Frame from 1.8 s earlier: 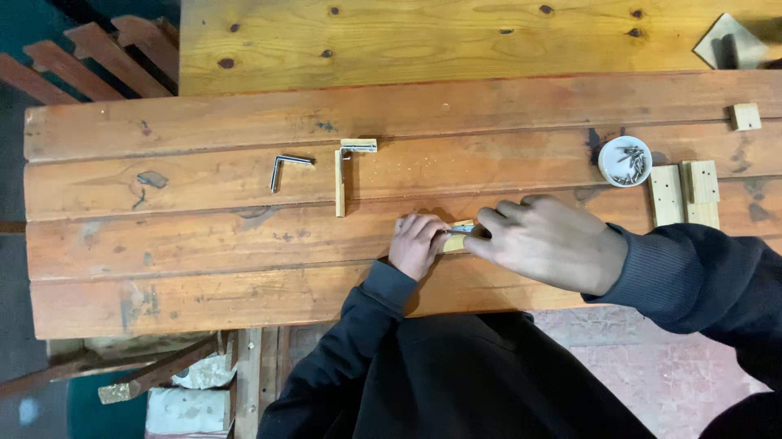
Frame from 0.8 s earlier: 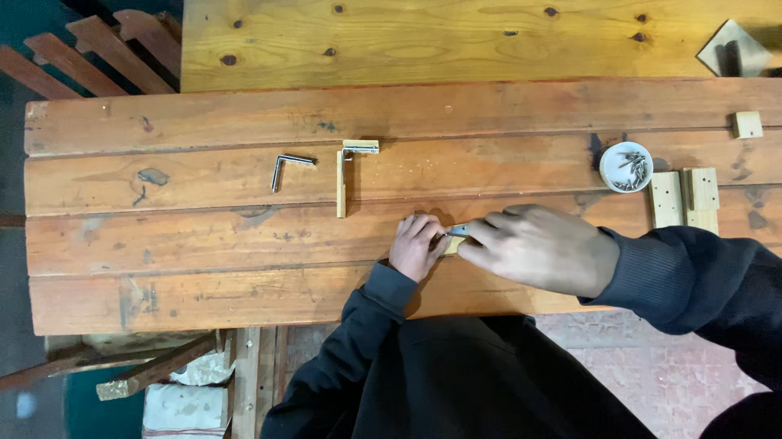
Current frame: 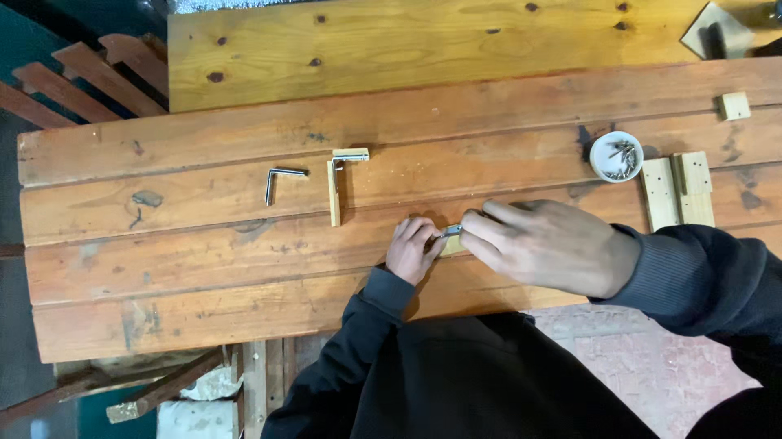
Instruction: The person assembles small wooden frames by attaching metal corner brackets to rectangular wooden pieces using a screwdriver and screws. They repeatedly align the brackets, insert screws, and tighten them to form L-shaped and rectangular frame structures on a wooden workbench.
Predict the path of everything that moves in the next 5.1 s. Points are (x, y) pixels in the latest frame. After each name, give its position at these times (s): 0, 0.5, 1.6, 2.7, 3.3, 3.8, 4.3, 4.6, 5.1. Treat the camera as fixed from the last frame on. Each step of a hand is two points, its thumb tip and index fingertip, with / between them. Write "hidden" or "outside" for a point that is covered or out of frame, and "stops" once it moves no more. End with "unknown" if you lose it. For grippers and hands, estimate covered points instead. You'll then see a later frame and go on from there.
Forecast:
L-shaped wooden assembly with metal bracket: (453, 240) (456, 242) (448, 246) (441, 250) (448, 249) (445, 249) (444, 250) (442, 250) (449, 250)
right hand: (492, 234)/(485, 236) (490, 228)/(492, 238) (475, 242)/(478, 247) (469, 244)/(472, 249) (476, 238)/(480, 244) (478, 245)/(470, 248) (469, 249)/(455, 242) (469, 253)/(456, 249) (469, 246)/(462, 239)

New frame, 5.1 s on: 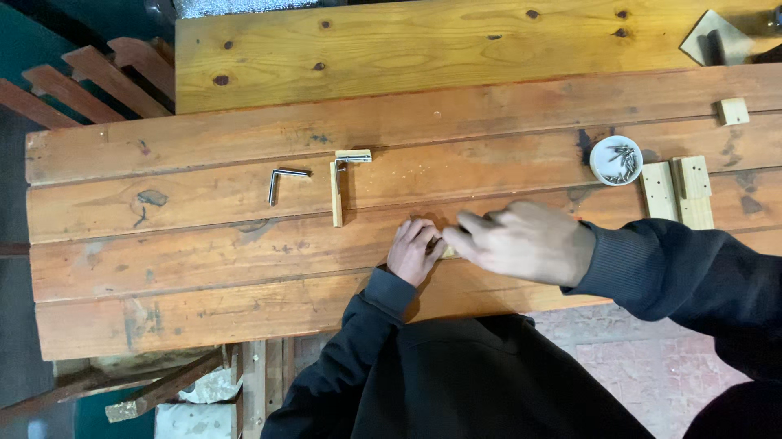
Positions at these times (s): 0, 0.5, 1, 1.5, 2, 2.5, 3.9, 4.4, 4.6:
screwdriver with black and green handle: (467, 228) (470, 229) (462, 238) (461, 241) (462, 242) (462, 232) (470, 229) (529, 202) (537, 205)
L-shaped wooden assembly with metal bracket: (450, 250) (457, 242) (451, 244) (450, 243) (449, 244) (454, 246) (456, 245) (470, 237) (471, 237)
right hand: (469, 244)/(462, 238) (496, 237)/(473, 229) (483, 248)/(457, 247) (473, 253)/(472, 253) (480, 256)/(468, 255) (483, 246)/(469, 241) (486, 254)/(459, 237) (542, 230)/(544, 209) (560, 227)/(559, 209)

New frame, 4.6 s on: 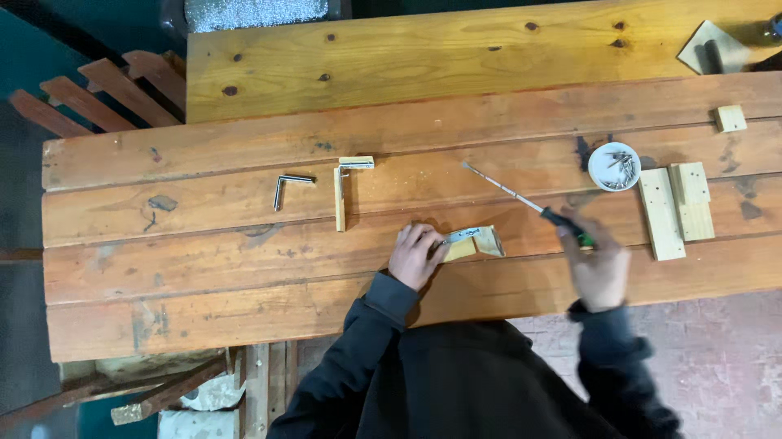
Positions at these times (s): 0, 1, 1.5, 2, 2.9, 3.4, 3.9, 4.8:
screwdriver with black and green handle: (535, 209) (514, 221) stops
L-shaped wooden assembly with metal bracket: (472, 241) (469, 243) (469, 242) (457, 209) (432, 164) stops
left hand: (446, 245)/(440, 244) (441, 252)/(438, 233) (441, 245)/(437, 232) (427, 217)/(430, 204) (395, 170)/(412, 153) (386, 168)/(401, 148) (408, 233)/(410, 224) (480, 260)/(475, 243)
right hand: (558, 230)/(557, 212) (479, 264)/(495, 231) (487, 256)/(506, 270) (479, 239)/(480, 221) (446, 199)/(451, 168) (438, 199)/(449, 169) (436, 206)/(454, 168) (492, 246)/(497, 223)

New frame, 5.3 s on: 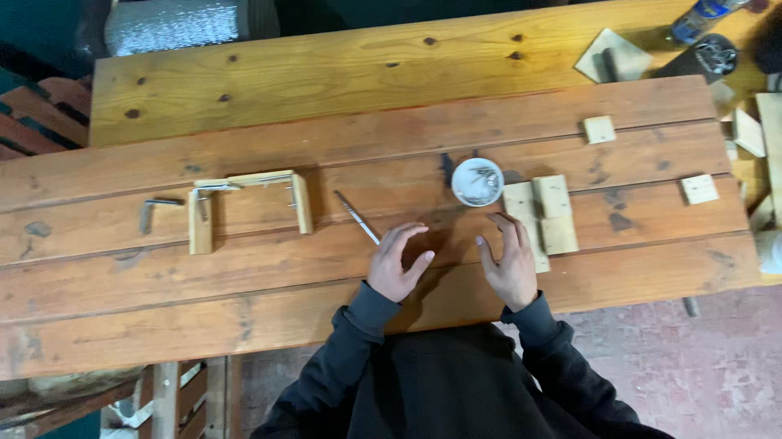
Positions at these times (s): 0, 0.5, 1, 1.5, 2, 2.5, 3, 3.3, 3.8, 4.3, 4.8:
rectangular wooden piece with drilled holes: (525, 219) (524, 221) (513, 235) (488, 231) (444, 236) (385, 272) (329, 274) (329, 272) (333, 273) (332, 272) (309, 276)
left hand: (431, 250)/(427, 229) (476, 240)/(474, 223) (474, 241)/(473, 226) (473, 245)/(469, 234) (429, 235)/(431, 231) (370, 255)/(374, 256) (324, 301)/(317, 260) (321, 295)/(318, 259) (323, 294)/(319, 256) (321, 297)/(313, 256) (254, 289)/(248, 276)
right hand: (480, 238)/(488, 216) (503, 254)/(515, 223) (500, 260)/(521, 225) (490, 261)/(505, 231) (472, 267)/(475, 236) (409, 275)/(396, 241) (345, 284)/(343, 252) (342, 284)/(338, 251) (345, 285)/(340, 252) (344, 285)/(337, 254) (301, 280)/(298, 259)

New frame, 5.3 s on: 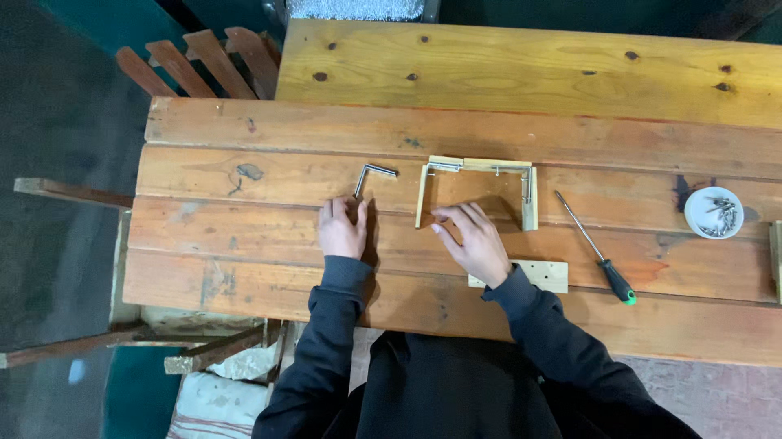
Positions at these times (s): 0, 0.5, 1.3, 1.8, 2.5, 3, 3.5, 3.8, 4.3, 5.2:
metal corner bracket: (369, 169) (368, 173) (515, 257) (557, 267) stops
left hand: (362, 203)/(351, 202) (358, 197)/(352, 199) (480, 258)/(479, 256) (521, 267)/(524, 259) (521, 264)/(521, 261) (524, 261)/(523, 259) (523, 263)/(522, 260) (520, 262)/(519, 259) (536, 267)/(539, 263) (712, 262)/(717, 260)
right hand: (435, 226)/(434, 214) (425, 209)/(423, 198) (524, 265)/(520, 249) (570, 276)/(584, 280) (565, 271)/(568, 265) (566, 271)/(571, 266) (566, 273)/(569, 263) (565, 276)/(567, 259) (583, 283)/(591, 262) (719, 235)/(724, 230)

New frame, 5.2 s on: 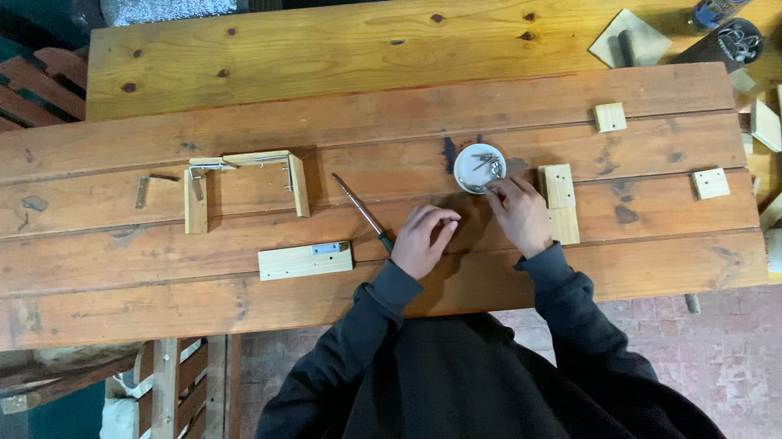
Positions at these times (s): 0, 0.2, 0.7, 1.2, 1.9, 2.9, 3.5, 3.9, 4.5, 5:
screwdriver with black and green handle: (373, 223) (373, 223) (373, 223) (373, 223) (373, 223) (373, 223) (380, 226) (381, 227) (395, 224) (331, 243)
small metal screw: hidden hidden hidden hidden hidden (394, 266) (313, 250) (315, 249) stops
left hand: (452, 222)/(457, 219) (454, 214)/(456, 210) (454, 209)/(456, 205) (451, 205)/(455, 202) (451, 205)/(452, 201) (375, 282)/(374, 276) (307, 255)/(309, 250) (309, 254)/(314, 249) (309, 253)/(313, 248) (317, 255)/(317, 246)
right hand: (487, 191)/(490, 186) (483, 185)/(485, 180) (478, 185)/(478, 184) (479, 182)/(481, 180) (477, 181)/(477, 178) (404, 269)/(402, 259) (387, 247)/(388, 244) (388, 245)/(389, 241) (396, 239)/(405, 228) (343, 230)/(320, 229)

